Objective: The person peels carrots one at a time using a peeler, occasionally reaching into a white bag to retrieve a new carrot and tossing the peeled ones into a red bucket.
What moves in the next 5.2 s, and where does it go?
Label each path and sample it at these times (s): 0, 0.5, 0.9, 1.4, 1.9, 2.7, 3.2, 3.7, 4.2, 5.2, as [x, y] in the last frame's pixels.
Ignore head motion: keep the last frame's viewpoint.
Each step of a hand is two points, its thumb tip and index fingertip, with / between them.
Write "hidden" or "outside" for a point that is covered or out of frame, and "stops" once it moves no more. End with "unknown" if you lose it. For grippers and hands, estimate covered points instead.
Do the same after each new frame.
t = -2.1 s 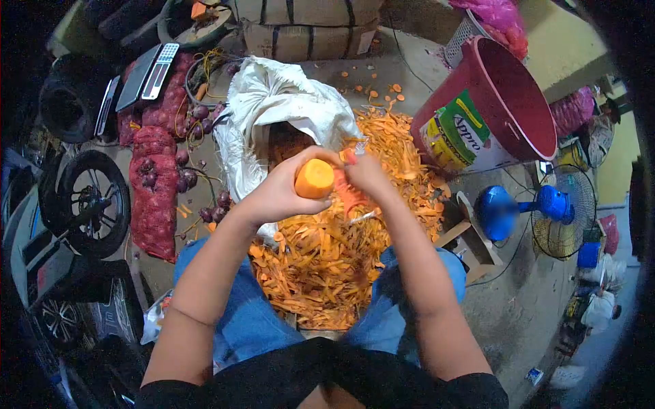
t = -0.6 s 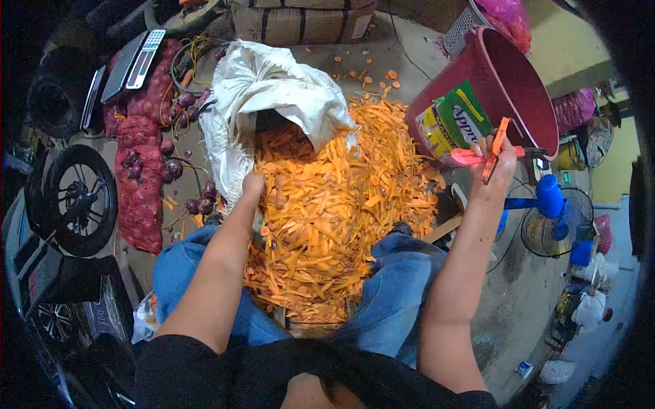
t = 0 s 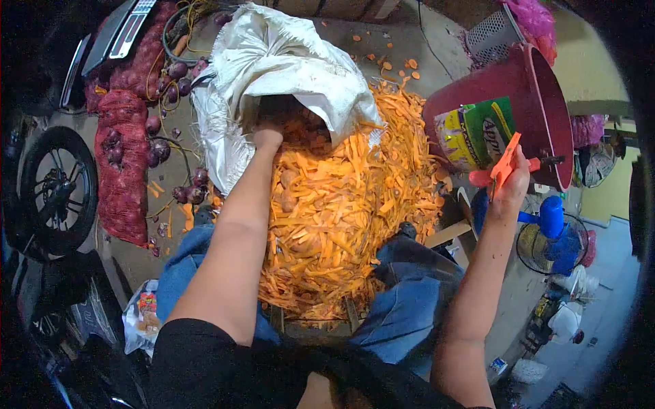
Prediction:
orange plastic peeler: [505, 164] [489, 159] [476, 153] [472, 154] [487, 165] [486, 183] [505, 206] [507, 201] [505, 194] [495, 190]
red-handled knife: [540, 163] [530, 147] [519, 137] [519, 136] [531, 150] [531, 169] [555, 193] [556, 189] [554, 179] [546, 171]
stubby unpeeled carrot: hidden hidden hidden [310, 247] [310, 247] [310, 247] [316, 246] [315, 228] [266, 95] [273, 153]
left hand: [280, 122]/[275, 123] [294, 128]/[289, 116] [306, 158]/[299, 160] [348, 220]/[347, 217] [305, 144]/[298, 143] [324, 205]/[312, 191] [318, 228]/[305, 201] [315, 246]/[319, 210] [292, 112]/[276, 108] [328, 214]/[321, 206]
right hand: [520, 147]/[511, 143] [505, 136]/[498, 134] [494, 128]/[486, 124] [491, 129]/[483, 123] [507, 141]/[498, 136] [508, 159]/[499, 155] [530, 186]/[524, 182] [532, 182]/[526, 175] [528, 173]/[523, 168] [521, 166]/[516, 163]

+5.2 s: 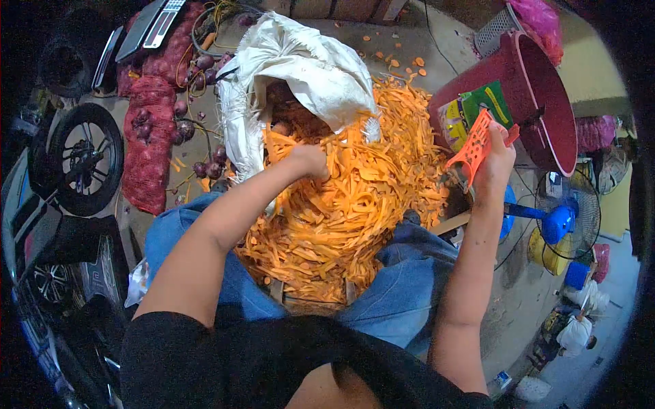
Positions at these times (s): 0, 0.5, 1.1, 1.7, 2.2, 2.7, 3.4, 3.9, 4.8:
orange plastic peeler: [471, 148] [468, 142] [461, 144] [464, 143] [443, 159] [386, 146] [427, 124] [436, 127] [344, 160]
red-handled knife: [520, 127] [514, 122] [503, 120] [506, 124] [494, 139] [439, 122] [480, 119] [480, 125] [400, 122]
large carrot: hidden hidden hidden [305, 128] [327, 138] [335, 174] [335, 183] [355, 217] [337, 194]
left hand: [325, 181]/[320, 175] [314, 164]/[316, 141] [318, 128]/[317, 120] [295, 126]/[291, 117] [308, 105]/[321, 110] [325, 138]/[347, 151] [340, 150]/[359, 167] [362, 172]/[374, 190] [343, 144]/[365, 153]
right hand: [493, 123]/[489, 122] [489, 120]/[484, 119] [480, 118]/[475, 119] [485, 118]/[479, 117] [468, 131]/[466, 131] [407, 118]/[396, 127] [445, 107]/[437, 114] [453, 112]/[447, 119] [377, 120]/[378, 125]

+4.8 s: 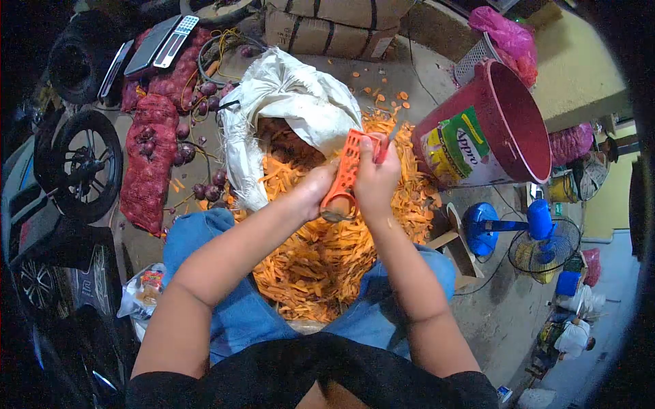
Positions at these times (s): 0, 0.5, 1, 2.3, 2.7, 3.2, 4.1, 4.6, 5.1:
orange plastic peeler: [346, 171] [347, 169] [347, 172] [395, 152] [355, 169] [349, 170] [422, 146] [427, 147] [422, 146]
red-handled knife: [389, 140] [394, 145] [393, 148] [431, 140] [396, 145] [390, 148] [468, 139] [466, 144] [458, 143]
large carrot: [338, 202] [337, 201] [337, 203] [351, 201] [343, 204] [341, 202] [350, 191] [360, 202] [361, 201]
left hand: [343, 160]/[360, 168] [342, 153]/[362, 165] [345, 157]/[362, 167] [358, 175]/[370, 189] [353, 166]/[367, 178] [342, 156]/[361, 167] [355, 170]/[369, 184] [359, 174]/[372, 191] [361, 176]/[373, 187]
right hand: [372, 138]/[372, 143] [378, 137]/[374, 140] [377, 140]/[377, 139] [418, 133]/[415, 137] [390, 136]/[387, 139] [381, 138]/[379, 140] [439, 132]/[431, 132] [446, 136]/[439, 138] [439, 133]/[432, 135]

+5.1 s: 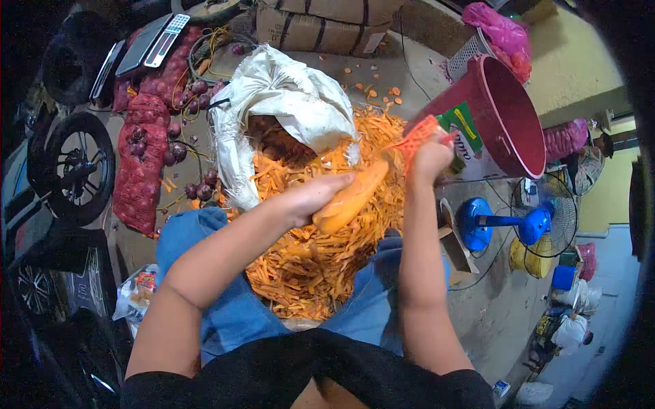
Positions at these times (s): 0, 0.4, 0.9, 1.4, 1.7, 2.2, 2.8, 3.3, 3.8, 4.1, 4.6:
orange plastic peeler: [413, 141] [348, 164] [348, 163] [388, 143] [374, 149] [395, 177] [356, 185] [338, 201] [370, 153] [341, 160] [398, 143]
red-handled knife: [450, 138] [393, 140] [397, 143] [440, 131] [412, 133] [416, 138] [365, 153] [339, 160] [408, 133] [386, 136] [445, 134]
large carrot: [351, 197] [335, 198] [331, 177] [337, 178] [344, 192] [337, 163] [331, 149] [305, 158] [324, 169] [328, 176] [325, 181]
left hand: [351, 173]/[364, 183] [341, 155]/[359, 165] [338, 154]/[356, 162] [338, 159]/[354, 170] [349, 165]/[363, 174] [348, 171]/[345, 155] [326, 169]/[321, 141] [313, 134]/[320, 132] [319, 144]/[337, 153] [326, 150]/[349, 156] [327, 156]/[342, 170]
right hand: [430, 127]/[424, 130] [379, 129]/[377, 131] [386, 130]/[380, 133] [412, 125]/[406, 128] [406, 124]/[402, 128] [401, 139]/[398, 145] [357, 160]/[361, 164] [328, 173]/[327, 177] [385, 126]/[378, 132] [362, 130]/[360, 135] [418, 123]/[409, 128]

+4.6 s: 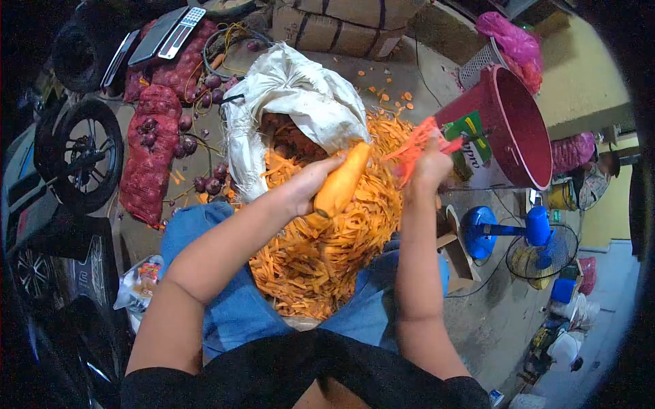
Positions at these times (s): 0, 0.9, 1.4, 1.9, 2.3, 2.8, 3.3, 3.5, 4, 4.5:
orange plastic peeler: [412, 149] [366, 164] [352, 167] [362, 164] [427, 148] [426, 150] [396, 151] [430, 149] [426, 150] [393, 151]
red-handled knife: [458, 143] [408, 143] [401, 150] [417, 148] [471, 148] [464, 148] [435, 141] [471, 150] [461, 147] [435, 141]
large carrot: [341, 182] [345, 196] [334, 187] [342, 179] [352, 196] [358, 200] [349, 195] [354, 203] [358, 199] [350, 197]
left hand: [344, 158]/[358, 172] [353, 163]/[368, 177] [345, 151]/[364, 162] [347, 152]/[364, 164] [358, 172]/[369, 187] [364, 174]/[374, 189] [359, 169]/[371, 181] [361, 175]/[372, 188] [362, 171]/[373, 181] [360, 167]/[371, 180]
right hand: [433, 130]/[424, 135] [400, 133]/[397, 134] [385, 135]/[382, 135] [398, 133]/[393, 136] [444, 138]/[439, 138] [442, 135]/[436, 139] [423, 130]/[419, 132] [446, 135]/[439, 135] [442, 136]/[439, 136] [420, 132]/[417, 133]

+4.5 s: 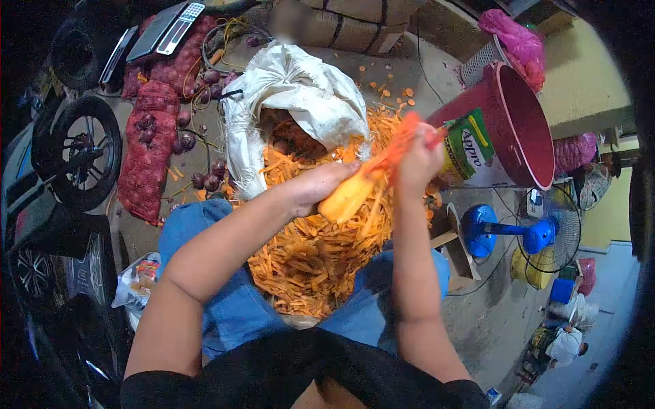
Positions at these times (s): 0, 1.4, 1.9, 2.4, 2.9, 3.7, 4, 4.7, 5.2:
orange plastic peeler: [394, 148] [433, 147] [388, 165] [375, 191] [364, 190] [344, 188] [357, 181] [370, 185] [368, 188]
red-handled knife: [437, 138] [476, 145] [419, 139] [377, 151] [369, 156] [382, 131] [393, 131] [383, 148] [377, 147]
large carrot: [349, 195] [352, 196] [349, 161] [341, 148] [334, 139] [350, 146] [354, 146] [352, 138] [350, 142]
left hand: [359, 165]/[371, 178] [360, 169]/[373, 178] [358, 162]/[356, 154] [340, 168]/[334, 147] [338, 156]/[327, 141] [349, 135]/[345, 130] [339, 174]/[335, 140] [349, 161]/[344, 129] [351, 166]/[346, 137]
right hand: [423, 129]/[419, 130] [452, 134]/[445, 135] [402, 134]/[401, 140] [375, 164]/[381, 162] [363, 167]/[366, 166] [358, 141]/[345, 134] [369, 143]/[365, 133] [376, 152]/[382, 156] [374, 152]/[376, 156]

